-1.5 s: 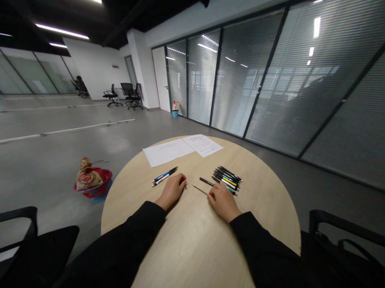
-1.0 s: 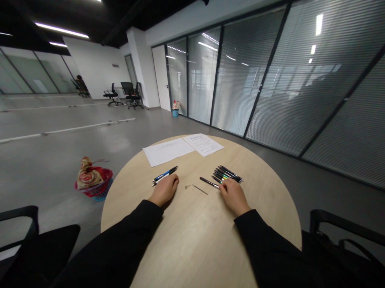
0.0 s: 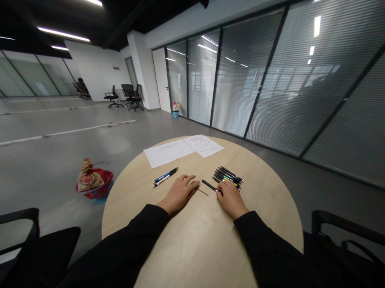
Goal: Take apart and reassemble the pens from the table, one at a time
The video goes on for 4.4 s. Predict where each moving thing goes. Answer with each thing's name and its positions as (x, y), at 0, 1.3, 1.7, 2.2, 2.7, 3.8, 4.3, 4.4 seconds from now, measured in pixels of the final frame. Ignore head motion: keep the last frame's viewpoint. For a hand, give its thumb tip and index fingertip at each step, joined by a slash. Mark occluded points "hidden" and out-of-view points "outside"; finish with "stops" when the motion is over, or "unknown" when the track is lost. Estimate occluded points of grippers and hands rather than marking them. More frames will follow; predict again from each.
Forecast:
thin ink refill: (202, 191) (190, 176) (192, 178) (192, 180) (194, 184) hidden hidden hidden
left hand: (196, 189)/(200, 184) (184, 182)/(189, 181) (186, 183)/(189, 183) (185, 182)/(189, 182) (192, 186)/(195, 180) (192, 185)/(193, 189) (193, 186)/(195, 183) (193, 188)/(192, 184)
right hand: (219, 191)/(217, 191) (220, 187)/(216, 185) (219, 188)/(215, 185) (219, 187)/(215, 185) (215, 188)/(211, 188) stops

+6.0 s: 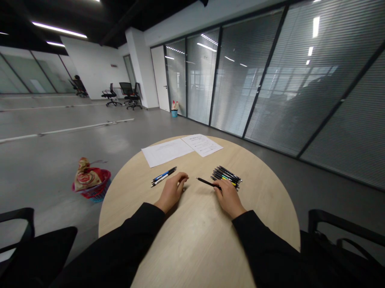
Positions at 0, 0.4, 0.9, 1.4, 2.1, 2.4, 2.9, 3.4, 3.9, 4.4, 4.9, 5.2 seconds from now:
black pen barrel: (209, 183) (207, 185) (206, 185) (206, 185) (204, 186) (208, 184) (208, 184) (206, 185) (204, 187) stops
left hand: (186, 180)/(189, 179) (187, 178)/(187, 182) (189, 179)/(188, 184) (189, 179)/(188, 185) (192, 183)/(195, 184) (186, 187)/(193, 181) (188, 189)/(189, 194) (189, 182)/(186, 190) (189, 179)/(182, 192) (191, 180)/(183, 195) (193, 183)/(187, 192) (194, 188)/(191, 189)

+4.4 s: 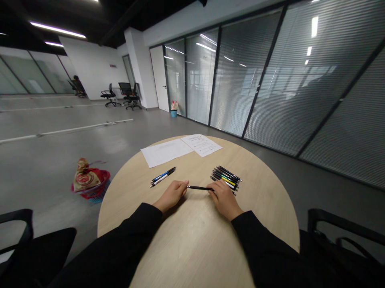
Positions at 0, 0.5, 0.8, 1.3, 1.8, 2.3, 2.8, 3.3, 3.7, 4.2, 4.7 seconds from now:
black pen barrel: (202, 188) (202, 187) (202, 187) (202, 188) (202, 188) (202, 189) (202, 189) (202, 188) (199, 189) (194, 187) (194, 187)
small metal pen tip: (188, 186) (189, 187) (189, 187) (190, 187) (190, 187) (190, 188) (190, 188) (189, 184) (188, 182) (189, 173) (191, 174)
left hand: (190, 181)/(182, 195) (192, 183)/(186, 192) (193, 188)/(190, 189) (191, 182)/(184, 195) (192, 183)/(187, 193) (194, 187)/(190, 190) (194, 191)/(190, 189) (193, 184)/(187, 195) (191, 181)/(187, 187) (195, 182)/(195, 186) (196, 182)/(197, 188)
right hand: (209, 190)/(205, 190) (209, 191)/(205, 190) (210, 190)/(207, 190) (210, 190)/(206, 190) (210, 190)/(206, 190) (210, 191)/(206, 191) (210, 191)/(207, 191) (210, 191)/(206, 190) (206, 196)/(202, 191) (197, 205)/(189, 196) (195, 208)/(191, 203)

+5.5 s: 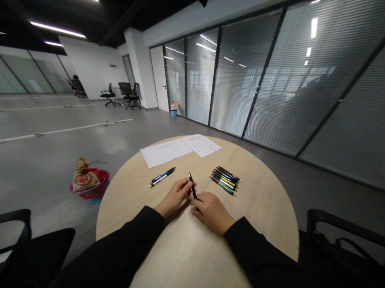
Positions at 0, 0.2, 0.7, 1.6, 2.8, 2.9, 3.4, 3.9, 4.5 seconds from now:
black pen barrel: (193, 187) (192, 187) (193, 190) (209, 187) (216, 183) (215, 182) hidden hidden hidden
small metal pen tip: (189, 174) (189, 174) (186, 176) (199, 179) hidden hidden hidden hidden hidden
white pen with black grip: (161, 179) (161, 179) (161, 179) (161, 179) (168, 177) (171, 179) (198, 191) (200, 192) (203, 185)
left hand: (195, 183)/(196, 187) (194, 183)/(196, 187) (192, 181)/(194, 186) (189, 186)/(190, 183) (171, 177)/(172, 179) (175, 178)/(176, 180) (194, 194)/(196, 195) (195, 192)/(196, 193) (192, 187)/(193, 187)
right hand: (194, 210)/(193, 208) (194, 210)/(193, 207) (194, 207)/(190, 201) (215, 193)/(215, 194) (217, 186)/(217, 191) (215, 187)/(216, 192) (209, 194)/(205, 183) (205, 195)/(204, 195) (214, 186)/(210, 185)

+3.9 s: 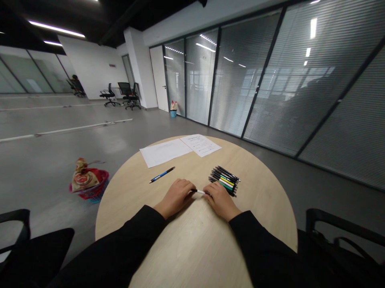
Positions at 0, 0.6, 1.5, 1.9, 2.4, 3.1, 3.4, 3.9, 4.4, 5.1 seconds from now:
white pen with black grip: (199, 191) (202, 184) stops
left hand: (194, 192)/(195, 193) (191, 187)/(192, 187) (187, 183)/(187, 184) stops
right hand: (204, 195)/(203, 195) (213, 186)/(209, 185) (218, 183)/(214, 181) (218, 182)/(215, 183) (218, 182)/(215, 184) (219, 181)/(215, 184) (217, 182)/(215, 181) (218, 182)/(215, 184) (218, 181)/(217, 187) (219, 180)/(220, 190)

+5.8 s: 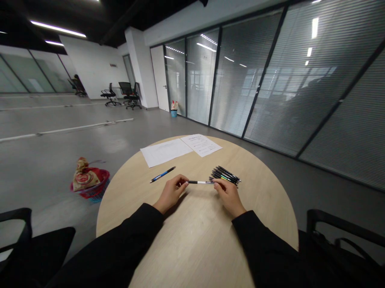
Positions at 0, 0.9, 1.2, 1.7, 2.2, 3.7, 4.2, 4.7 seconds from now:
left hand: (189, 183)/(188, 184) (187, 181)/(183, 190) (187, 180)/(186, 186) (189, 181)/(184, 192) (189, 182)/(185, 192) (184, 182)/(183, 182) (184, 188)/(186, 189) (185, 183)/(187, 179)
right hand: (215, 183)/(211, 181) (211, 189)/(207, 187) (211, 189)/(207, 188) (213, 187)/(209, 187) stops

